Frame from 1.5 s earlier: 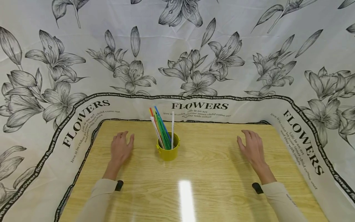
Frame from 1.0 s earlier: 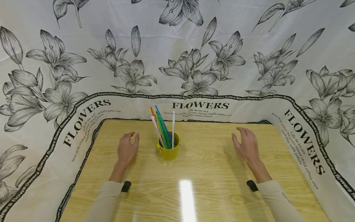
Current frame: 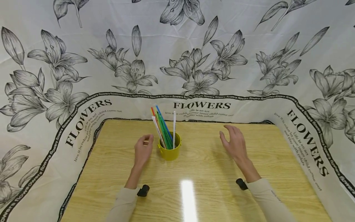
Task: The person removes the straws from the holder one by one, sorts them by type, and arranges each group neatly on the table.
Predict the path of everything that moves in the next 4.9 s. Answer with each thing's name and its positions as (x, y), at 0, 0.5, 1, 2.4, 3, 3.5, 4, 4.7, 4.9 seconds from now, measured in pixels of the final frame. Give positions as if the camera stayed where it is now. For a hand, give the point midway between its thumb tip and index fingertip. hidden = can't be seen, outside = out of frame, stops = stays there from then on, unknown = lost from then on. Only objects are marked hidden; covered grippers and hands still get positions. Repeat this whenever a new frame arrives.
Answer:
white paper-wrapped straw: (174, 131) (174, 131) (174, 131) (174, 131) (174, 131) (172, 131) (176, 129) (186, 125) (190, 124)
left hand: (158, 135) (163, 137) (167, 139) stops
right hand: (227, 130) (218, 129) (210, 128) (185, 128) (181, 126) (179, 127) (182, 127) (196, 119) (200, 117)

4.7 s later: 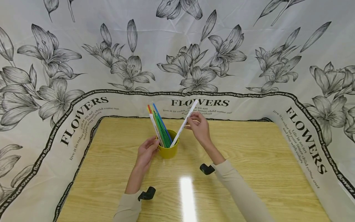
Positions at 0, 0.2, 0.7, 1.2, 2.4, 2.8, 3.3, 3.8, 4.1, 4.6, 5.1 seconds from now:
white paper-wrapped straw: (184, 123) (188, 122) (195, 127) (197, 138) (190, 153) (188, 156) stops
right hand: (194, 117) (198, 115) (205, 118) (205, 128) (198, 144) (195, 147) (195, 145) (193, 135) (189, 131) (178, 128) (167, 130)

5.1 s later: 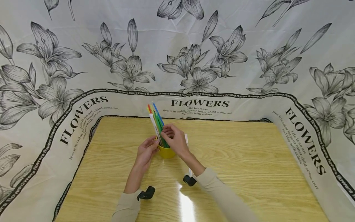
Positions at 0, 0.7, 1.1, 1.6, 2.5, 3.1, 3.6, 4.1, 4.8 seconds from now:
white paper-wrapped straw: (156, 131) (155, 132) (161, 131) (172, 128) (188, 123) (194, 131) (197, 141) (197, 150) (193, 154)
right hand: (168, 130) (162, 133) (166, 132) (177, 126) (197, 117) (202, 124) (203, 133) (203, 142) (198, 148)

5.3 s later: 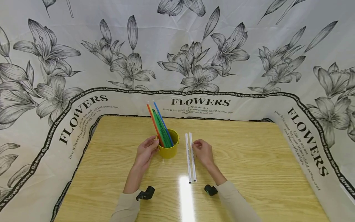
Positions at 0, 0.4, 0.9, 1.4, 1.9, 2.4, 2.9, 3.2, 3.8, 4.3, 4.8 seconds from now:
green wrapped straw: hidden hidden hidden hidden (159, 126) (156, 130) (169, 129) (175, 123) (192, 120) (197, 132) (198, 144)
right hand: (198, 144) (196, 134) (186, 127) (173, 129) (166, 133) (165, 135) (176, 128) (184, 123) (199, 117) (203, 128) (205, 138)

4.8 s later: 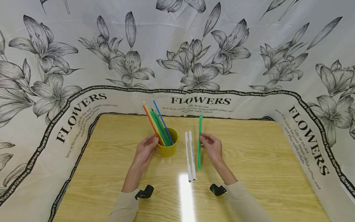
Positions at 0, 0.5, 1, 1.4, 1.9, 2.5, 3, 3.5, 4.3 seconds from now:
green wrapped straw: (200, 142) (198, 150) (198, 154) stops
green wrapped straw: hidden hidden hidden hidden hidden hidden hidden (159, 129) (169, 129)
right hand: (205, 136) (204, 144) (202, 148) (202, 146) (197, 131) (178, 126) (168, 128) (165, 130) (173, 127)

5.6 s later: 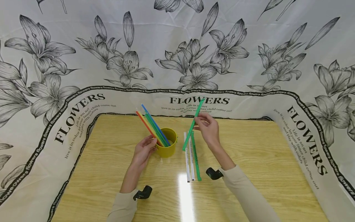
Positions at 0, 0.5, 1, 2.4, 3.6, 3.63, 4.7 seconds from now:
green wrapped straw: (193, 125) (199, 135) (202, 145) (199, 155) stops
right hand: (201, 116) (206, 126) (207, 135) (204, 142) (188, 125) (187, 125) (166, 130)

